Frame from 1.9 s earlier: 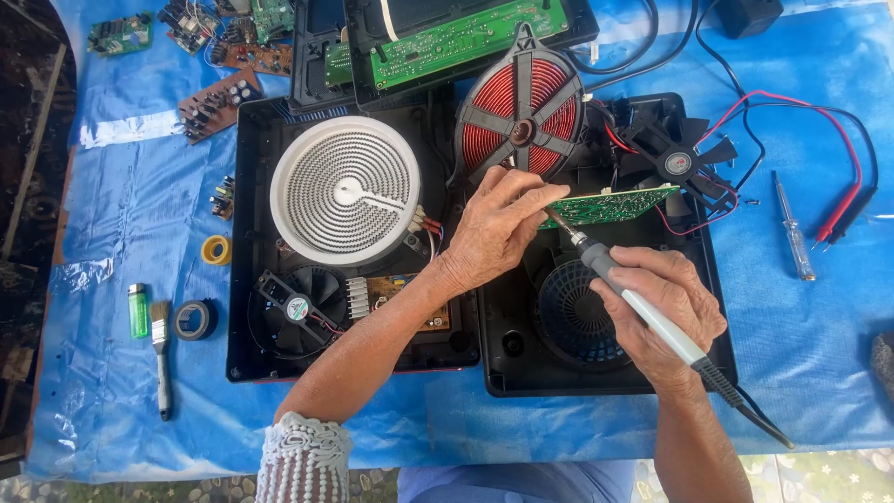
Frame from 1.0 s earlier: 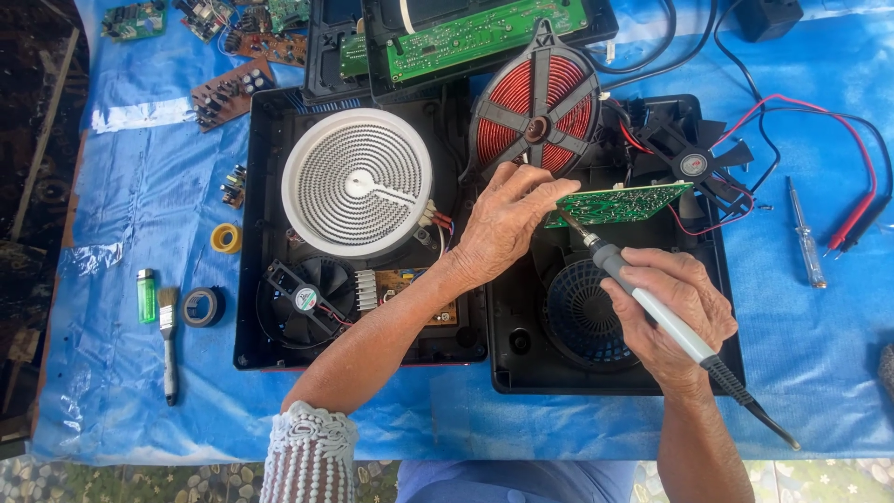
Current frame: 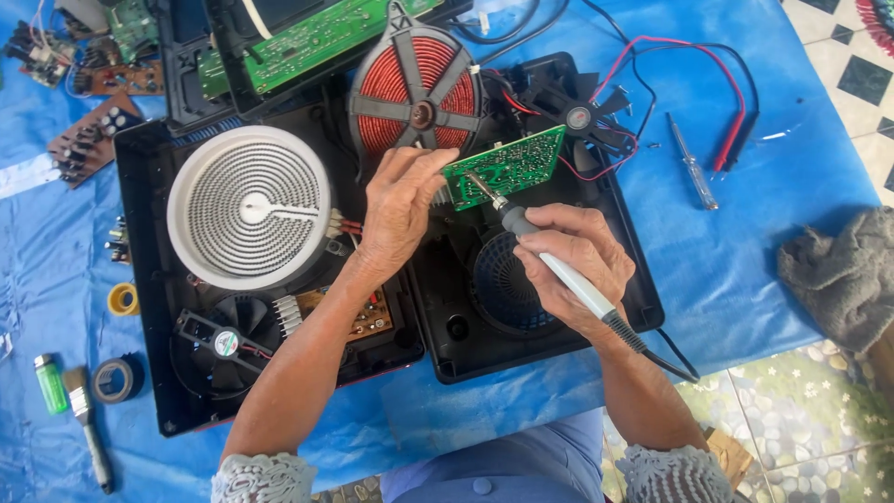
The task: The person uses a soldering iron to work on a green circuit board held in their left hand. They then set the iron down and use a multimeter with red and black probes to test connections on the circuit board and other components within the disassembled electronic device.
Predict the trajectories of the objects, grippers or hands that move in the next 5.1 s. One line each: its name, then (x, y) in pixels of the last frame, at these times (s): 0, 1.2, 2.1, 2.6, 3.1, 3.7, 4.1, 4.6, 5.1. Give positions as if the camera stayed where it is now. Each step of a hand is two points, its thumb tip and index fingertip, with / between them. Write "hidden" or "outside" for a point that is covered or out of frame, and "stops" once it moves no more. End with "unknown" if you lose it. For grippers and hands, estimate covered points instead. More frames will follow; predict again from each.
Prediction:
white and grey soldering iron: (556, 265) (552, 268) (536, 273) (533, 267) (539, 269) (533, 263) (556, 254) (563, 244) (565, 241)
left hand: (442, 174)/(455, 152) (447, 173)/(461, 154) (448, 174)/(461, 154) (449, 173)/(464, 152) (444, 171)/(457, 147) (447, 173)/(462, 148) (450, 177)/(465, 148) (450, 177)/(450, 135) (454, 186)/(440, 140)
right hand: (520, 243)/(522, 240) (519, 250)/(520, 246) (505, 257)/(501, 250) (504, 250)/(505, 243) (509, 254)/(509, 248) (504, 245)/(503, 239) (523, 235)/(541, 225) (527, 230)/(541, 217) (529, 226)/(545, 212)

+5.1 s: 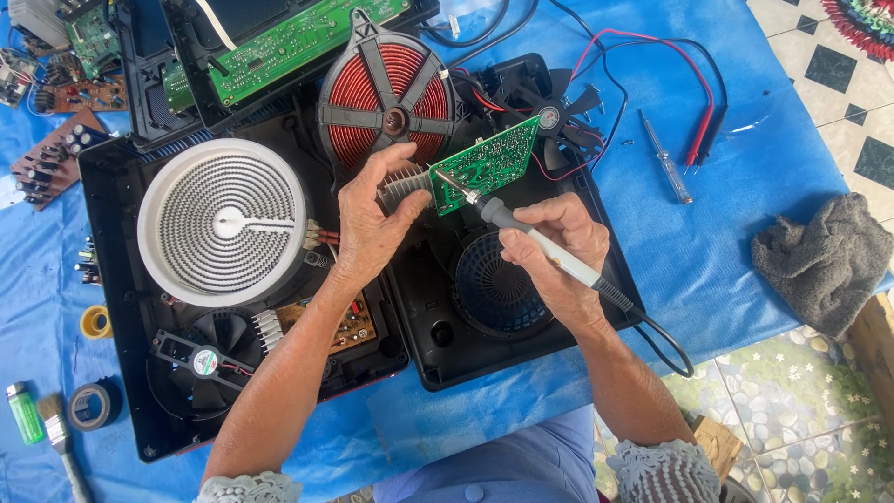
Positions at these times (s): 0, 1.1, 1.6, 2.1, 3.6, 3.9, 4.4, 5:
white and grey soldering iron: (542, 243) (536, 250) (533, 255) (536, 255) (537, 256) (537, 258) (541, 263) (538, 265)
green circuit board with heatsink: (482, 165) (485, 168) (486, 169) (485, 170) (486, 169) (487, 169) (507, 172) (507, 172)
left hand: (429, 192)/(413, 147) (436, 188)/(412, 158) (436, 185)/(426, 164) (428, 185)/(427, 188) (424, 185)/(415, 190) (435, 192)/(430, 198) (498, 230)/(485, 230) (482, 215)/(473, 253)
right hand: (505, 230)/(521, 215) (505, 240)/(521, 224) (501, 240)/(518, 227) (502, 240)/(519, 227) (504, 240)/(519, 229) (504, 242)/(517, 230) (508, 244)/(505, 230) (503, 244)/(499, 242)

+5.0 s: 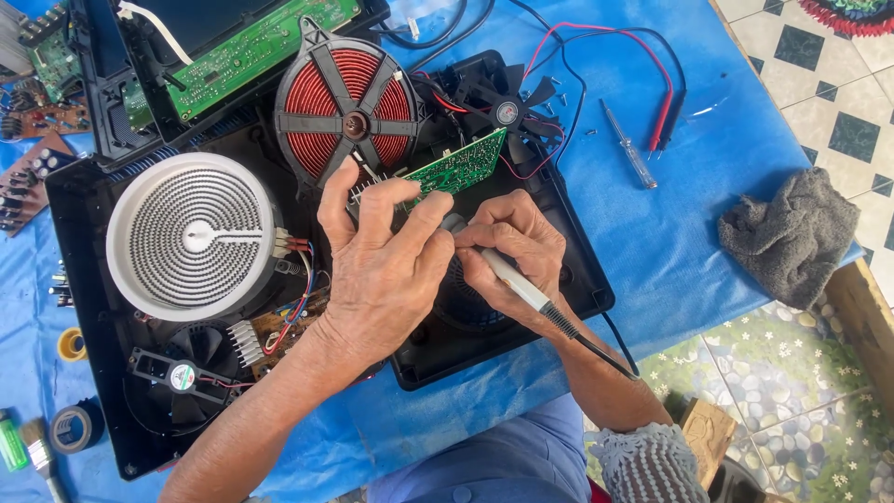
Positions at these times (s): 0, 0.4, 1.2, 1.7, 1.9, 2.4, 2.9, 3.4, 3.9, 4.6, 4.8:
white and grey soldering iron: (493, 260) (495, 262) (495, 260) (498, 246) (494, 243) (457, 276) (482, 265) (493, 251) stops
left hand: (431, 214)/(425, 251) (434, 213)/(451, 225) (437, 213)/(419, 170) (400, 195)/(375, 156) (407, 190)/(385, 169) (404, 188)/(381, 170) stops
right hand: (457, 241)/(453, 239) (453, 255)/(466, 242) (464, 236)/(460, 247) (451, 239)/(460, 206) (454, 232)/(459, 209) (436, 258)/(426, 242) (449, 249)/(443, 233) (455, 240)/(454, 224) (451, 237)/(456, 230) (457, 232)/(462, 226) (456, 233)/(462, 225)

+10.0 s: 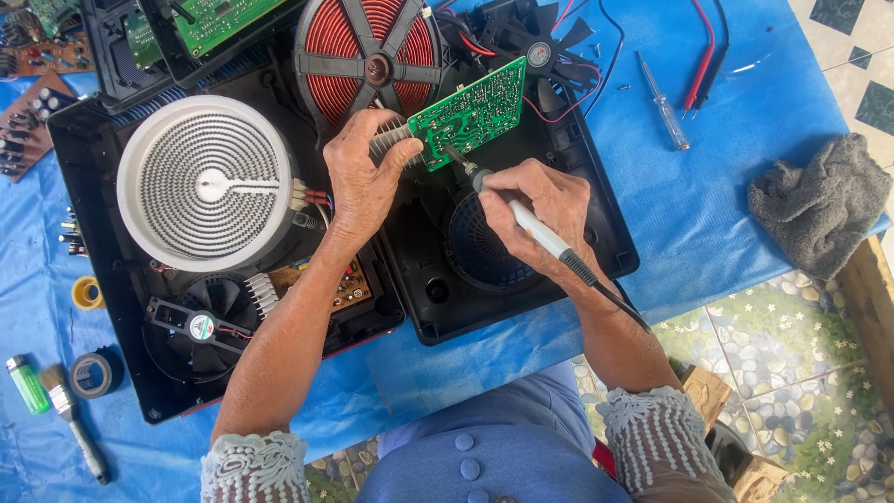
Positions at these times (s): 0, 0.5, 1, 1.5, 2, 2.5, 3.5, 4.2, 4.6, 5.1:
white and grey soldering iron: (521, 214) (518, 212) (513, 213) (516, 211) (519, 202) (527, 203) (523, 198) (525, 212) (534, 207) (547, 194)
left hand: (422, 137)/(400, 124) (422, 135)/(399, 122) (421, 136)/(399, 122) (399, 132)/(387, 112) (397, 127)/(389, 111) (398, 125)/(388, 110) (396, 123)/(388, 107) (388, 132)/(380, 111) (397, 131)/(388, 109) (411, 125)/(398, 99)
right hand: (482, 189)/(487, 186) (479, 185)/(481, 183) (479, 187)/(480, 186) (480, 183)/(481, 182) (484, 177)/(489, 176) (486, 173)/(490, 172) (491, 172)/(494, 171) (485, 186)/(501, 177) (494, 174)/(506, 170) (511, 169)/(518, 161)

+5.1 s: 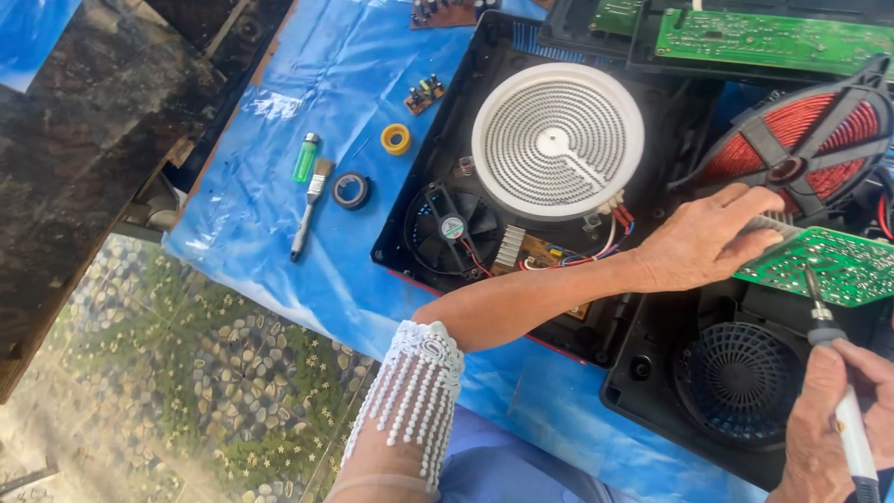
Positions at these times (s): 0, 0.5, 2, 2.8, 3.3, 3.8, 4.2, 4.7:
white and grey soldering iron: (845, 400) (844, 400) (836, 402) (870, 410) (863, 404) (885, 414) outside outside
green circuit board with heatsink: (830, 265) (824, 268) (848, 268) (878, 275) (879, 275) (878, 275) (877, 283) (872, 292)
left hand: (772, 238)/(781, 210) (776, 241)/(784, 212) (770, 236)/(776, 216) (792, 238)/(797, 218) (795, 238)/(800, 219) (795, 239)/(802, 218) (801, 248)/(802, 230) (792, 263)/(799, 242)
right hand: (828, 349)/(839, 347) (831, 352)/(833, 346) (825, 338)/(842, 350) (845, 354)/(867, 353) (842, 356)/(863, 349) (870, 356)/(889, 356) outside outside

